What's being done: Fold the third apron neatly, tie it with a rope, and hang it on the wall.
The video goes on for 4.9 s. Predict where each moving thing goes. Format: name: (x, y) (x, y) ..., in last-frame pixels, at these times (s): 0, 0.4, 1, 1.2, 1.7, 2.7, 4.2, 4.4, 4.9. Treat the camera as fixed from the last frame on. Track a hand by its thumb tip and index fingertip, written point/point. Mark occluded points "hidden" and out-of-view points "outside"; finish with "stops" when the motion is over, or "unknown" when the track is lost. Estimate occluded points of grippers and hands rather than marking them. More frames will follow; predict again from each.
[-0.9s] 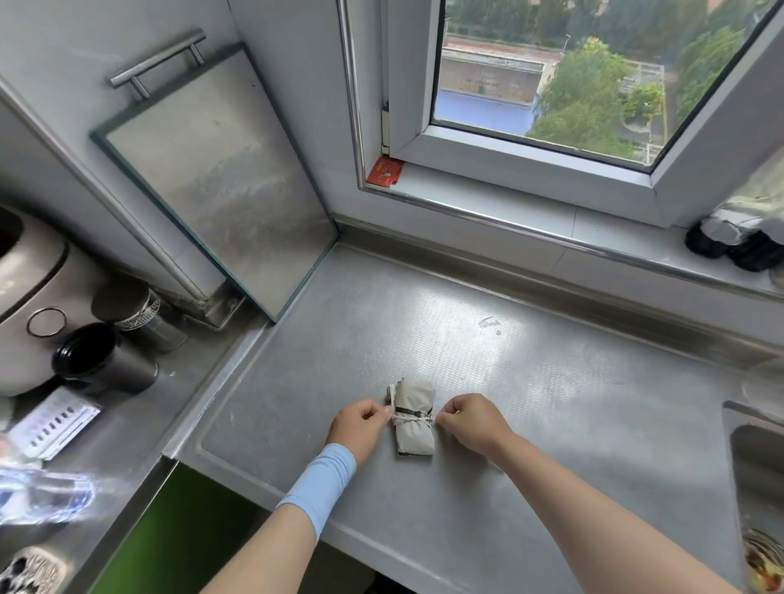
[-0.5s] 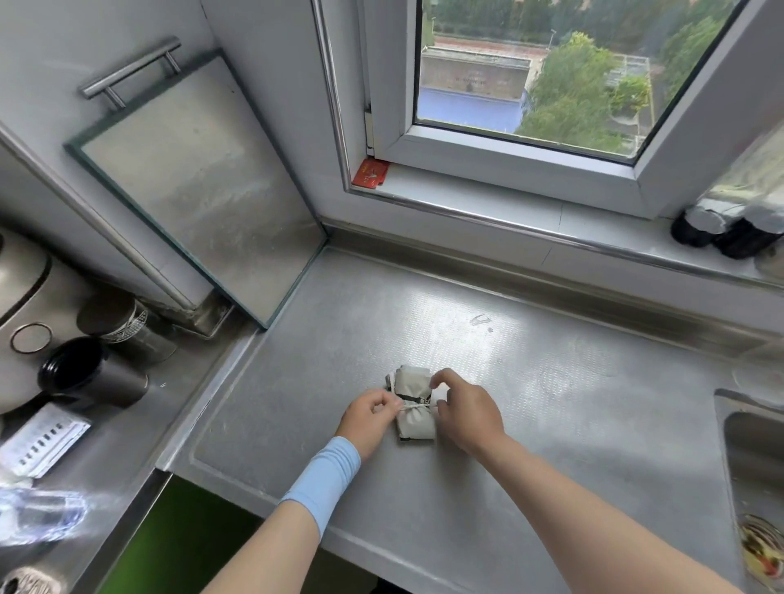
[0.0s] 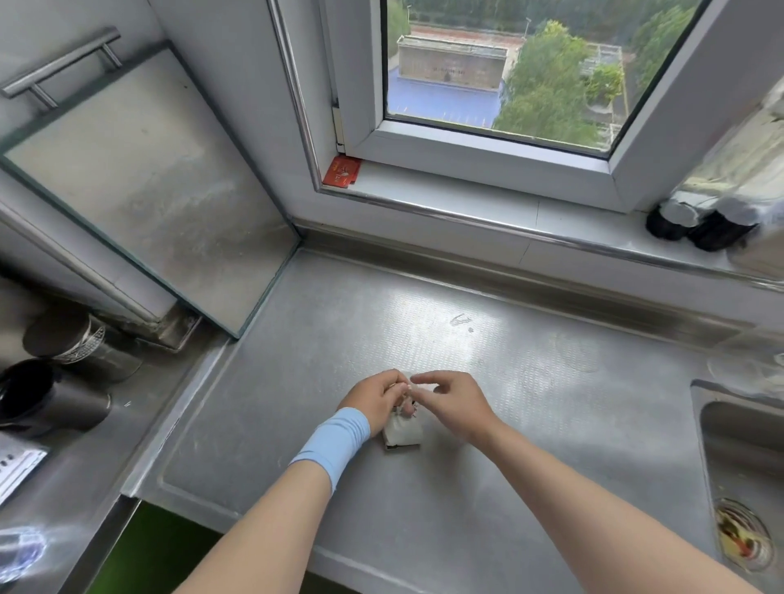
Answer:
folded beige apron with white ties: (403, 416) (402, 413) (407, 408) (404, 416) (405, 414) (398, 408) (391, 404) (391, 403) (388, 396)
left hand: (404, 385)/(407, 397) (406, 393)/(409, 407) (420, 398)/(417, 406) (421, 414)/(421, 415) (403, 406)/(411, 412) (368, 399)/(379, 418) (375, 384)/(380, 385) (373, 390)/(376, 393) (363, 384)/(365, 385)
right hand: (411, 388)/(411, 383) (411, 391)/(411, 398) (427, 376)/(414, 386) (425, 402)/(422, 401) (409, 423)/(412, 407) (417, 390)/(420, 410) (374, 393)/(383, 397) (379, 389)/(385, 395) (406, 393)/(406, 400)

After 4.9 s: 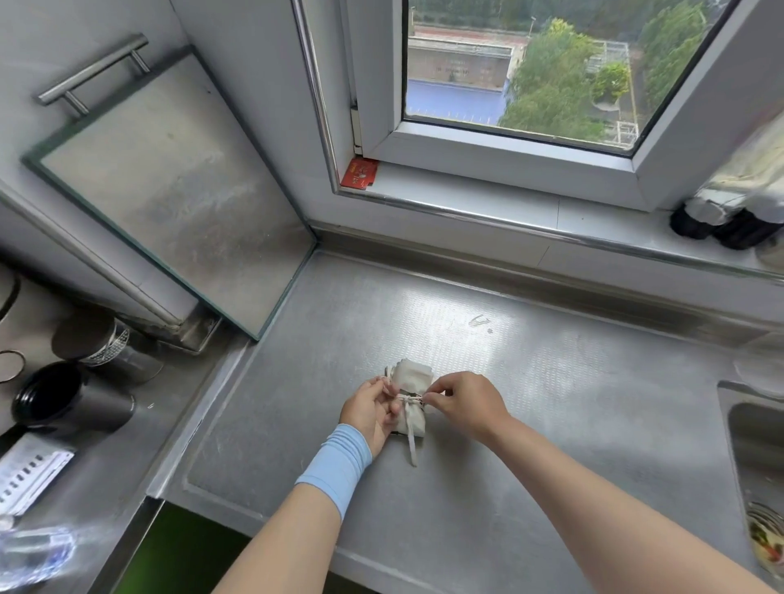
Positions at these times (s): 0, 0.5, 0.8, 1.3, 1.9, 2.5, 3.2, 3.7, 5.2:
folded beige apron with white ties: (410, 398) (410, 395) (411, 394) (405, 397) (272, 266) outside hidden hidden hidden
left hand: (385, 385)/(388, 387) (379, 385)/(383, 386) (408, 394)/(383, 378) (405, 416)/(404, 376) (273, 268)/(278, 225) outside unknown
right hand: (428, 395)/(428, 402) (437, 400)/(440, 410) (433, 372)/(426, 342) (430, 387)/(426, 371) (275, 222)/(274, 227) unknown

